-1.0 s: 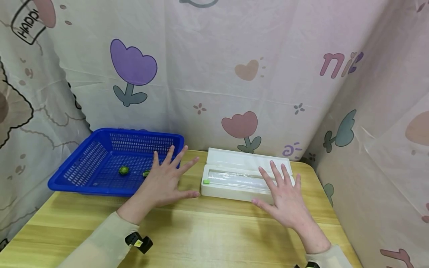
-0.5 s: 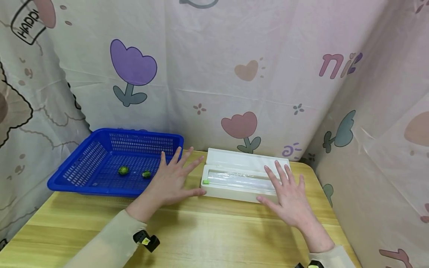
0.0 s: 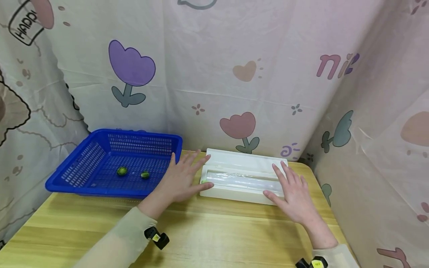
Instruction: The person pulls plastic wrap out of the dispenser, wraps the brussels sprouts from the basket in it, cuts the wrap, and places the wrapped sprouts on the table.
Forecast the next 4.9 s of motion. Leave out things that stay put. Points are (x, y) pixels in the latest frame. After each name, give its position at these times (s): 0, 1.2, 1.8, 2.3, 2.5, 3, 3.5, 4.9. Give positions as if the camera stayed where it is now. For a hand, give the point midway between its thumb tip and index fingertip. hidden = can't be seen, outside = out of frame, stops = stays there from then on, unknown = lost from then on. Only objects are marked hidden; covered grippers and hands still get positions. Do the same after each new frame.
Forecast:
clear plastic wrap: (242, 181) (242, 181) (242, 181) (248, 175) (246, 173) stops
left hand: (207, 171) (213, 171) (213, 173) (214, 177) (213, 177) (213, 177) (212, 173) (210, 168)
right hand: (266, 180) (281, 177) (280, 176) (281, 176) (280, 177) (280, 176) stops

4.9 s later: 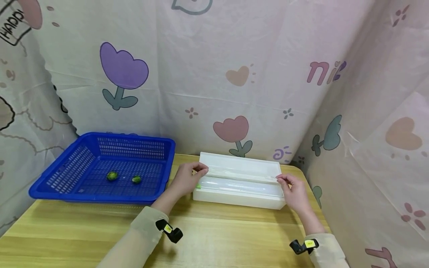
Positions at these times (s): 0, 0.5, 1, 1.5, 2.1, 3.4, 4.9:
clear plastic wrap: (242, 176) (242, 175) (243, 175) (245, 175) (246, 174) (248, 173) (252, 173)
left hand: (203, 171) (203, 169) (202, 168) (202, 167) (202, 166) (203, 164) (203, 162)
right hand: (276, 180) (279, 180) (281, 180) (285, 179) (289, 179) (298, 178) (313, 177)

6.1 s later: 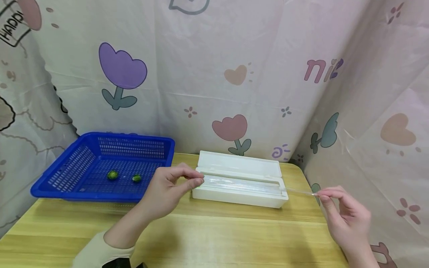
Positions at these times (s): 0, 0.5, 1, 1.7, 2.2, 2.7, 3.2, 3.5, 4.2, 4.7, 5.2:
clear plastic wrap: (251, 184) (247, 204) (244, 218) (242, 228) (241, 229) stops
left hand: (197, 183) (192, 214) (188, 237) (188, 260) (190, 265) (186, 263) (184, 265) (184, 267) (184, 264) (184, 261) (183, 257)
right hand: (318, 196) (311, 227) (303, 251) (290, 266) outside outside outside outside outside (281, 266) (280, 263)

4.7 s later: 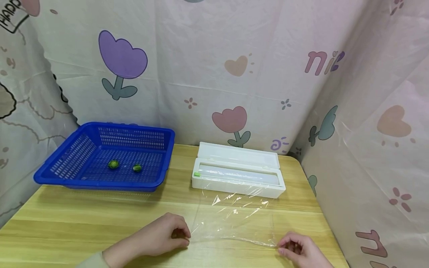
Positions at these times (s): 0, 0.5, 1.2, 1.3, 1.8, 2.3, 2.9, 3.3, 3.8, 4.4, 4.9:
left hand: (184, 247) (183, 243) (179, 240) (178, 238) (158, 197) (134, 159) (125, 158) (127, 161) (134, 167) (132, 171) (129, 162)
right hand: (276, 253) (275, 250) (269, 243) stops

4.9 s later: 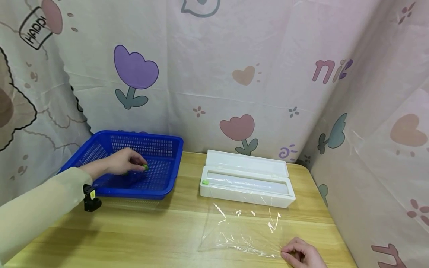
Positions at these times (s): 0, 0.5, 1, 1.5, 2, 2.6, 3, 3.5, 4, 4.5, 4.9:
green brussels sprout: (145, 167) (146, 166) (159, 169) (181, 176) (204, 195) (228, 217) (240, 228) (247, 237) (248, 237) (250, 242) (249, 242)
left hand: (139, 169) (139, 167) (152, 171) (173, 179) (198, 198) (224, 223) (236, 234) (243, 243) (244, 244) (243, 242) (232, 237)

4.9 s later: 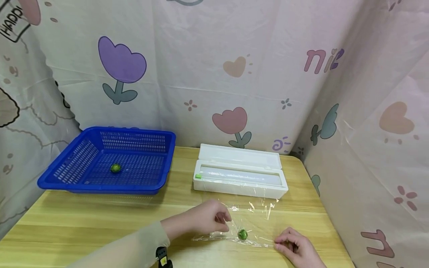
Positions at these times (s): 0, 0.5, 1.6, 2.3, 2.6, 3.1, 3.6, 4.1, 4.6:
clear plastic wrap: (239, 219) (240, 219) (241, 216) (241, 211) stops
green brussels sprout: (243, 234) (243, 234) (244, 231) (245, 224) stops
left hand: (226, 230) (209, 237) (202, 242) (205, 226) (205, 221) (204, 218) (203, 219) (203, 215) (229, 223)
right hand: (272, 249) (273, 249) (275, 244) (277, 230) (275, 225) (272, 225) (270, 226) (271, 222) (250, 225)

